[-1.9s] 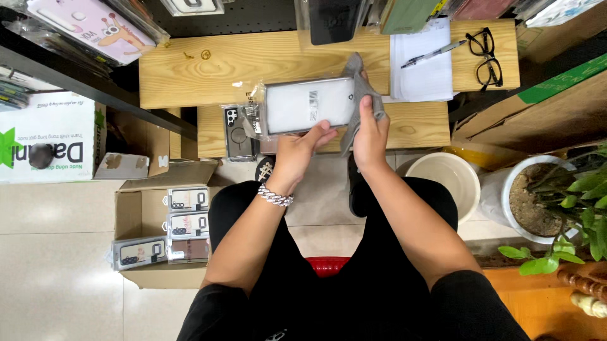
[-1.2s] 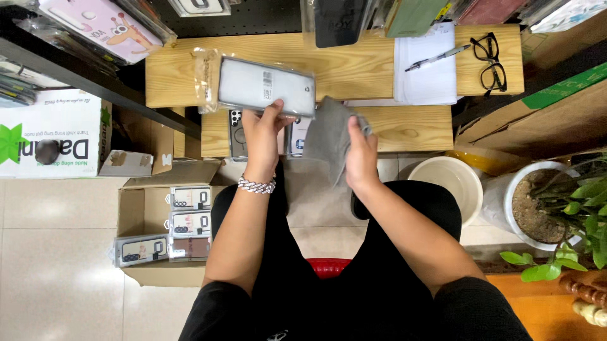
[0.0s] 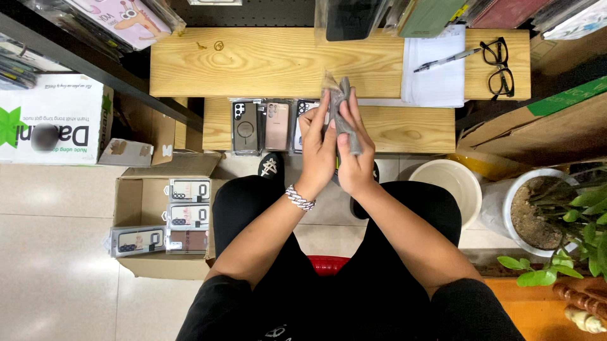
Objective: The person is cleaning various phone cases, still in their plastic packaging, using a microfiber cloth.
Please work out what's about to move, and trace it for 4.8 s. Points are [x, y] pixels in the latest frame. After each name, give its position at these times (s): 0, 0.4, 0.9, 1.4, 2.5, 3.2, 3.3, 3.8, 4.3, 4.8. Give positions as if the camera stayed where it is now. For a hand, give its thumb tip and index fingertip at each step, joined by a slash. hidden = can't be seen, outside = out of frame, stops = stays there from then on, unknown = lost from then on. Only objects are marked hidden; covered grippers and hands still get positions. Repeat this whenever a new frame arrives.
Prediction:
gray microfiber cloth: [343, 114] [354, 121] [332, 125] [371, 100] [358, 130] [340, 124] [341, 120] [325, 127] [334, 156] [339, 128]
gray phone case in plastic packaging: [333, 118] [332, 132] [328, 108] [350, 144] [319, 130] [326, 125] [329, 120] [313, 95] [294, 92] [334, 71]
left hand: [333, 123]/[326, 95] [328, 110]/[331, 88] [306, 110]/[342, 98] [358, 164]/[359, 117] [319, 117]/[319, 100] [314, 103]/[325, 97] [318, 97]/[330, 91] [287, 91]/[314, 95] [277, 78]/[291, 80] [318, 107]/[304, 100]
right hand: [343, 133]/[344, 103] [371, 128]/[353, 95] [316, 164]/[308, 122] [393, 91]/[380, 72] [369, 100]/[374, 115] [345, 115]/[337, 97] [342, 129]/[328, 101] [304, 153]/[294, 127] [339, 122]/[337, 130] [351, 98]/[346, 106]

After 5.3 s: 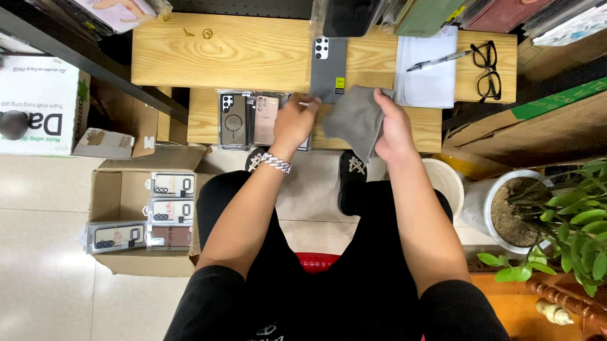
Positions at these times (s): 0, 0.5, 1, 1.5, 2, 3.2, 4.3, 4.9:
gray microfiber cloth: [356, 119] [331, 116] [378, 101] [388, 110] [373, 227] [315, 323] [328, 305] [367, 261]
blue-rimmed clear phone case in plastic packaging: [304, 133] [304, 133] [296, 113] [309, 130] outside outside outside outside
left hand: [319, 101]/[311, 101] [307, 90]/[307, 96] [316, 141]/[291, 129] [322, 156]/[297, 138] [340, 257]/[322, 230] [282, 304]/[294, 253] [310, 322]/[311, 258] [299, 285]/[282, 232]
right hand: [375, 91]/[366, 95] [342, 103]/[340, 101] [402, 77]/[396, 75] [415, 87]/[408, 86] [361, 216]/[354, 213] outside/[296, 316] [307, 331]/[307, 297] [386, 274]/[387, 246]

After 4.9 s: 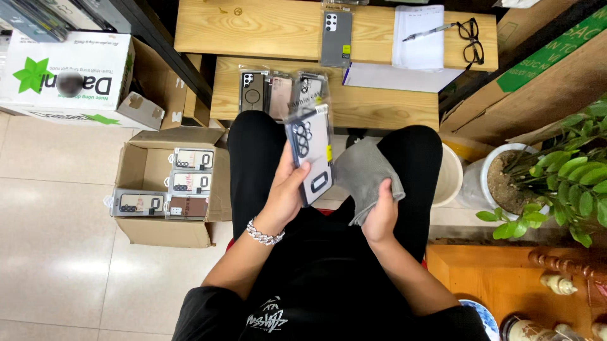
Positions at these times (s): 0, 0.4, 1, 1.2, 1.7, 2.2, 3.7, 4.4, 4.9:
gray microfiber cloth: [366, 175] [343, 156] [321, 185] [319, 195] [367, 158] [351, 175] [364, 149] [366, 156] [346, 167]
blue-rimmed clear phone case in plastic packaging: [311, 153] [332, 180] [318, 142] [304, 140] [329, 166] [312, 157] [305, 176] [312, 174] [313, 182]
left hand: [308, 162]/[295, 128] [328, 180]/[331, 146] [299, 152]/[301, 121] [287, 142]/[283, 112] [317, 170]/[323, 149] [287, 149]/[292, 125] [335, 183]/[327, 169] [338, 181]/[328, 167] [340, 178]/[336, 175]
right hand: [382, 178]/[384, 166] [325, 185]/[333, 140] [303, 212]/[298, 181] [312, 221]/[295, 193] [366, 164]/[363, 146] [340, 168]/[331, 161] [365, 155]/[358, 142] [372, 160]/[368, 145] [340, 168]/[340, 145]

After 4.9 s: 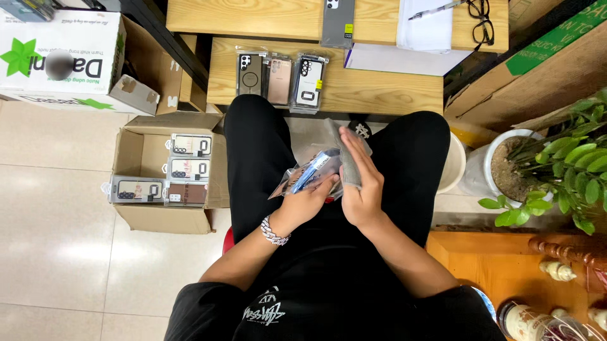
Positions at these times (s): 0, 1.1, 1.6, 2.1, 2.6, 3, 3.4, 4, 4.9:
gray microfiber cloth: [347, 159] [349, 154] [347, 186] [324, 188] [343, 175] [313, 198] [340, 153] [300, 193] [360, 156]
blue-rimmed clear phone case in plastic packaging: [313, 174] [319, 164] [299, 147] [327, 150] [323, 180] [304, 150] [329, 198] [298, 147] [319, 186]
left hand: [341, 170]/[337, 167] [329, 172]/[325, 176] [297, 140]/[295, 121] [302, 142]/[329, 141] [324, 164]/[327, 136] [301, 137]/[293, 112] [334, 175]/[332, 143] [286, 144]/[295, 123] [321, 186]/[332, 155]
right hand: [341, 161]/[341, 136] [343, 157]/[330, 145] [347, 174]/[339, 167] [313, 209]/[299, 185] [348, 192]/[343, 158] [311, 224]/[303, 191] [342, 175]/[342, 137] [300, 232]/[289, 180] [373, 177]/[359, 134]

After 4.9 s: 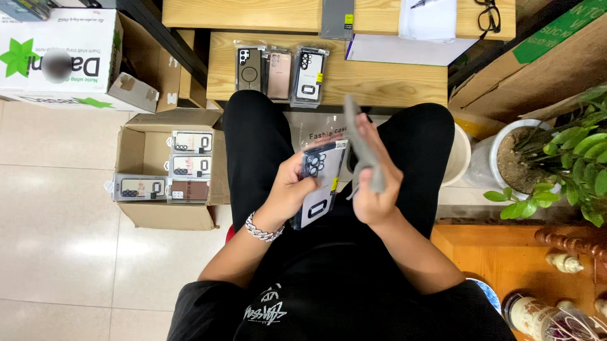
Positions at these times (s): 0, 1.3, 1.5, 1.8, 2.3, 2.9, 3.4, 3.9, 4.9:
gray microfiber cloth: [360, 152] [320, 180] [326, 172] [319, 179] [364, 157] [327, 171] [349, 171] [325, 167] [324, 164]
blue-rimmed clear phone case in plastic packaging: [320, 182] hidden hidden hidden [318, 186] [310, 202] [315, 194] [316, 203] [317, 218]
left hand: [322, 182]/[332, 150] [337, 176]/[346, 171] [332, 178]/[336, 178] [333, 184]/[329, 194] [324, 180]/[330, 163] [329, 172]/[333, 162] [321, 181]/[324, 147] [324, 197]/[337, 177] [328, 190]/[332, 159]
right hand: [373, 173]/[359, 128] [311, 202]/[295, 172] [315, 201]/[305, 165] [307, 202]/[294, 172] [370, 154]/[363, 133] [325, 199]/[312, 174] [360, 182]/[346, 157] [315, 197]/[307, 160] [311, 189]/[305, 161]

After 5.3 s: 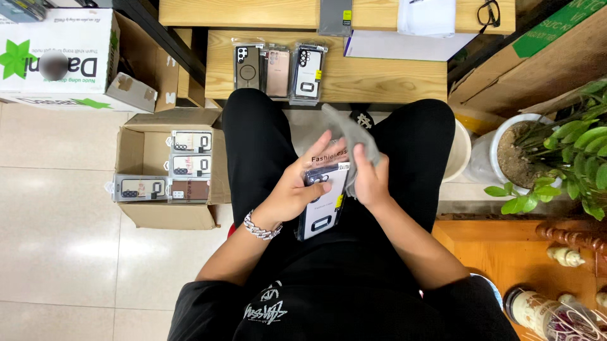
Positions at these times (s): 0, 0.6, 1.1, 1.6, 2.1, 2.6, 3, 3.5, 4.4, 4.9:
gray microfiber cloth: [354, 144] [349, 149] [315, 187] [321, 147] [375, 120] [334, 163] [343, 141] [367, 142] [346, 126] [368, 145]
blue-rimmed clear phone case in plastic packaging: [322, 198] [313, 160] [305, 132] [326, 136] [311, 148] [310, 132] [324, 157] [311, 140] [337, 178] [306, 132]
left hand: [334, 186]/[326, 133] [295, 140]/[316, 127] [281, 124]/[315, 114] [310, 154]/[340, 143] [302, 150]/[307, 129] [300, 138]/[307, 115] [314, 157]/[327, 139] [295, 133]/[306, 118] [339, 173]/[343, 143] [289, 129]/[298, 110]
right hand: [356, 145]/[340, 157] [373, 134]/[351, 125] [309, 225]/[292, 181] [303, 176]/[299, 135] [402, 106]/[389, 97] [328, 176]/[328, 152] [338, 159]/[339, 131] [368, 167]/[364, 131] [336, 140]/[336, 105] [372, 173]/[373, 125]

